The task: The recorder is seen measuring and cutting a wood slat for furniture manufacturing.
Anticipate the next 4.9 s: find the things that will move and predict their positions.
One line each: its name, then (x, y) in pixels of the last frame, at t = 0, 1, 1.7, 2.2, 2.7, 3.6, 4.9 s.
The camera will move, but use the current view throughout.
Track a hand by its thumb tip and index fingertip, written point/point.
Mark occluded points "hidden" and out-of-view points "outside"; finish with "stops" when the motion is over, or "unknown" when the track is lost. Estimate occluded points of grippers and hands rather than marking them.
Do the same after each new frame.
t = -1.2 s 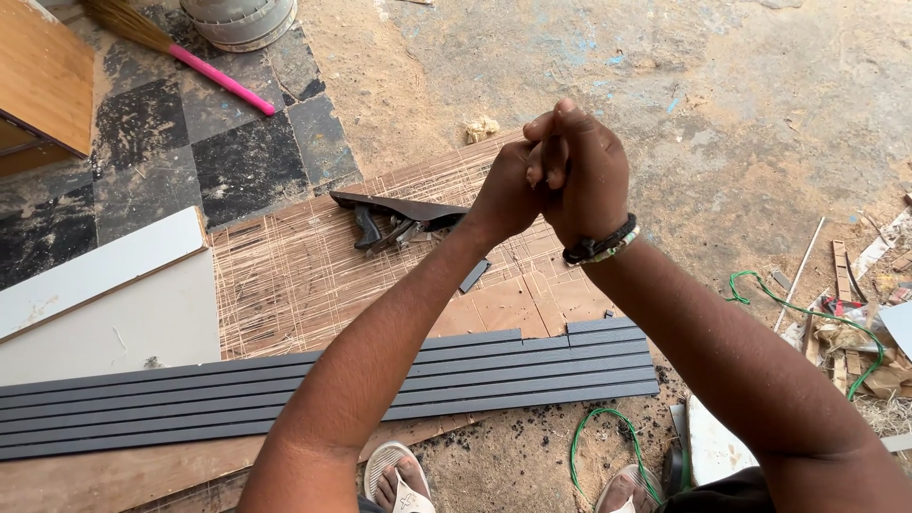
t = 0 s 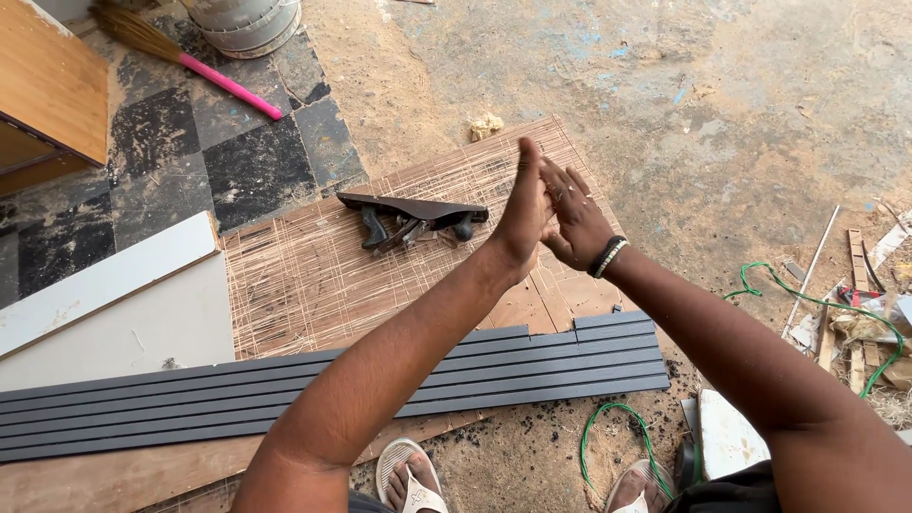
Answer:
left hand: (502, 150)/(553, 166) (503, 201)/(503, 171) (506, 172)/(508, 179) (609, 262)/(557, 186) (571, 204)/(551, 135) (604, 194)/(586, 223) (562, 198)/(538, 214)
right hand: (547, 242)/(537, 175) (509, 228)/(509, 221) (524, 194)/(522, 199) (556, 170)/(544, 209) (554, 150)/(523, 157) (538, 150)/(534, 145) (543, 227)/(535, 170)

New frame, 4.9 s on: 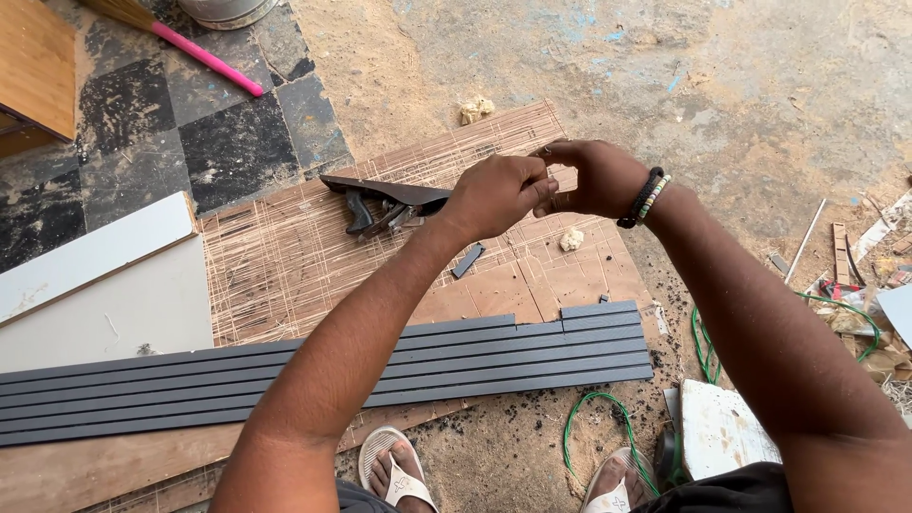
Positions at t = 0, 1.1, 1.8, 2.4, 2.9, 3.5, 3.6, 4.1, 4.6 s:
left hand: (559, 187)/(534, 204) (583, 172)/(571, 175) (549, 134)/(553, 139) (527, 159)/(518, 177) (539, 170)/(525, 161) (515, 144)/(517, 164) (516, 144)/(517, 170) (536, 181)/(528, 188) (525, 187)/(517, 186)
right hand: (539, 217)/(531, 157) (536, 180)/(538, 89) (515, 207)/(538, 81) (509, 210)/(511, 173) (519, 207)/(518, 194) (520, 208)/(537, 216) (521, 197)/(527, 203) (523, 205)/(537, 203) (520, 217)/(528, 206)

